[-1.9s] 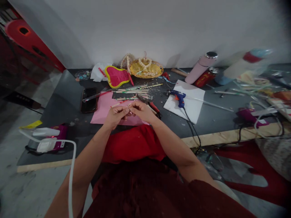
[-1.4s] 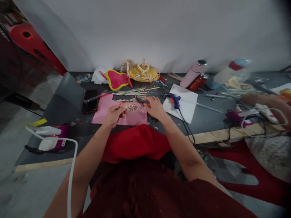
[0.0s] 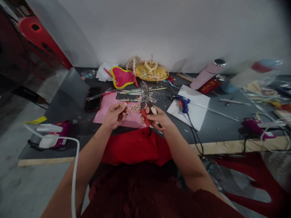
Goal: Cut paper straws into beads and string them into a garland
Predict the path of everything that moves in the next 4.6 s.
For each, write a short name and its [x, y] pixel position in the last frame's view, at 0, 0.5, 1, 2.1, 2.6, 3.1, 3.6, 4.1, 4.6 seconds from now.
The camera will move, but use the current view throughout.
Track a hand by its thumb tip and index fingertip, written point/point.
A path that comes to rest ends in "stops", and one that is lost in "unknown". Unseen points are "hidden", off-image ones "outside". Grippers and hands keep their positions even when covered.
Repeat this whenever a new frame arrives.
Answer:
red-handled pruning shears: [146, 104] [138, 108] [137, 110] [137, 110] [137, 111] [136, 111] [143, 105] [148, 103] [150, 103]
short paper straw piece: [126, 104] [122, 104] [123, 106] [125, 108] [124, 108] [125, 109] [124, 106] [129, 107] [135, 109]
left hand: [126, 105]/[126, 107] [123, 104]/[121, 108] [125, 107]/[123, 109] [127, 108]/[125, 111] [128, 110]/[126, 113] [126, 111]/[123, 113] [124, 107]/[123, 109] [130, 109]/[129, 108] [134, 114]/[136, 112]
right hand: [146, 116]/[146, 112] [144, 118]/[140, 112] [143, 119]/[138, 113] [143, 118]/[138, 105] [143, 118]/[138, 103] [143, 118]/[138, 105] [146, 112]/[145, 99] [146, 110]/[150, 98] [140, 111]/[137, 107]

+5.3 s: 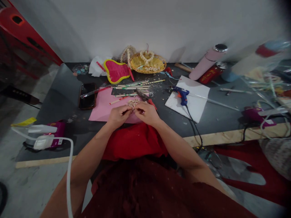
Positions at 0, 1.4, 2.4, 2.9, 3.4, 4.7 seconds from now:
red-handled pruning shears: [146, 98] [146, 98] [145, 98] [152, 96] stops
left hand: [131, 112]/[134, 111] [130, 107]/[130, 108] [123, 107]/[125, 105] [126, 109]/[131, 107] [121, 107]/[127, 103] [132, 99]/[133, 100]
right hand: [137, 110]/[134, 111] [139, 105]/[139, 109] [146, 106]/[146, 99] [153, 101]/[153, 93] [153, 100]/[154, 92] [151, 101]/[151, 95]

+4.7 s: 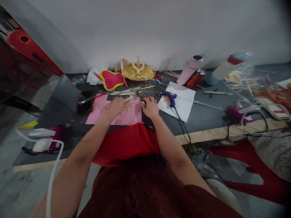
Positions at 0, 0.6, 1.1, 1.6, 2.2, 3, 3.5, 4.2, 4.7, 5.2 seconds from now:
long pale pink paper straw: [114, 105] [116, 103] [116, 103] hidden hidden [111, 98] [119, 88] [111, 101] [112, 102] [104, 97]
left hand: [126, 103]/[127, 104] [127, 99]/[127, 100] [128, 101]/[129, 102] [121, 100]/[120, 98] [111, 95]/[110, 93] [125, 92]/[125, 94] [126, 84]/[127, 83] [111, 98]/[109, 98] [110, 100]/[111, 100] [106, 100]/[103, 92]
right hand: [143, 105]/[143, 100] [144, 102]/[142, 98] [144, 102]/[142, 98] [145, 101]/[143, 96] [145, 101]/[144, 96] [143, 102]/[142, 96] [143, 103]/[142, 98] [131, 109]/[128, 106] [130, 110]/[128, 111] [135, 109]/[131, 108]

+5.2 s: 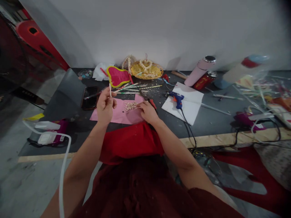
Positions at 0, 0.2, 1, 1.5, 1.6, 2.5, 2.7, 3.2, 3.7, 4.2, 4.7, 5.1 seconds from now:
long pale pink paper straw: [110, 93] [112, 103] [115, 111] stops
left hand: [112, 97]/[110, 88] [119, 101]/[122, 95] [128, 109]/[132, 104] [132, 110]/[133, 107] stops
right hand: [140, 108]/[136, 107] [136, 109]/[135, 109] [135, 107]/[137, 104] [134, 107]/[136, 106] [133, 107]/[134, 107] [133, 108]/[132, 110] [134, 109]/[132, 109] [134, 109]/[132, 110] [133, 110]/[132, 109] [134, 108]/[132, 110] stops

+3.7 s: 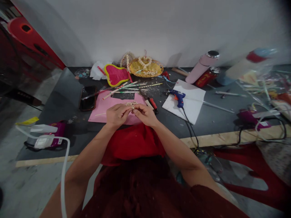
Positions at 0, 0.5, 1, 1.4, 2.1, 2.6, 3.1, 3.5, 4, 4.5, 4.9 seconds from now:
red-handled pruning shears: [150, 101] [150, 101] [150, 101] [150, 101] [150, 101] [150, 101] [150, 101] [150, 101] [147, 100] [150, 94] [148, 93]
left hand: [130, 110]/[132, 108] [130, 110]/[132, 108] [129, 110]/[132, 108] [130, 109]/[132, 108] [131, 109]/[132, 107] [131, 109]/[132, 107] [127, 106]/[127, 105] [124, 105]/[125, 104] stops
right hand: [133, 111]/[132, 110] [134, 109]/[132, 110] [134, 109]/[132, 110] [134, 108]/[132, 109] [135, 107]/[133, 109] [135, 107]/[132, 108] [138, 106]/[135, 106] [141, 105]/[137, 103] [147, 104]/[150, 102] [148, 99]/[152, 99] [147, 101]/[149, 98]

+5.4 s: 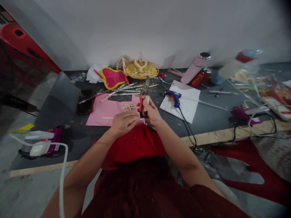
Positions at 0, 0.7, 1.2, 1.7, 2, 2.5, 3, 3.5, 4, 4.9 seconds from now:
red-handled pruning shears: [144, 98] [150, 96] [133, 103] [130, 104] [129, 104] [130, 105] [131, 107] stops
long pale pink paper straw: [119, 118] [117, 115] [106, 110] [107, 111] [107, 111] [107, 112] [107, 114] [107, 114] [108, 113] [110, 113]
left hand: [137, 120]/[140, 119] [133, 115]/[136, 113] [116, 104]/[117, 101] [118, 105]/[119, 103] [119, 106]/[120, 104] [120, 106]/[122, 107] [122, 109]/[124, 110] stops
right hand: [143, 100]/[142, 98] [143, 101]/[145, 101] [140, 111]/[135, 104] [137, 113]/[133, 106] [136, 112]/[133, 105] [136, 112]/[133, 100] [138, 113]/[133, 102] stops

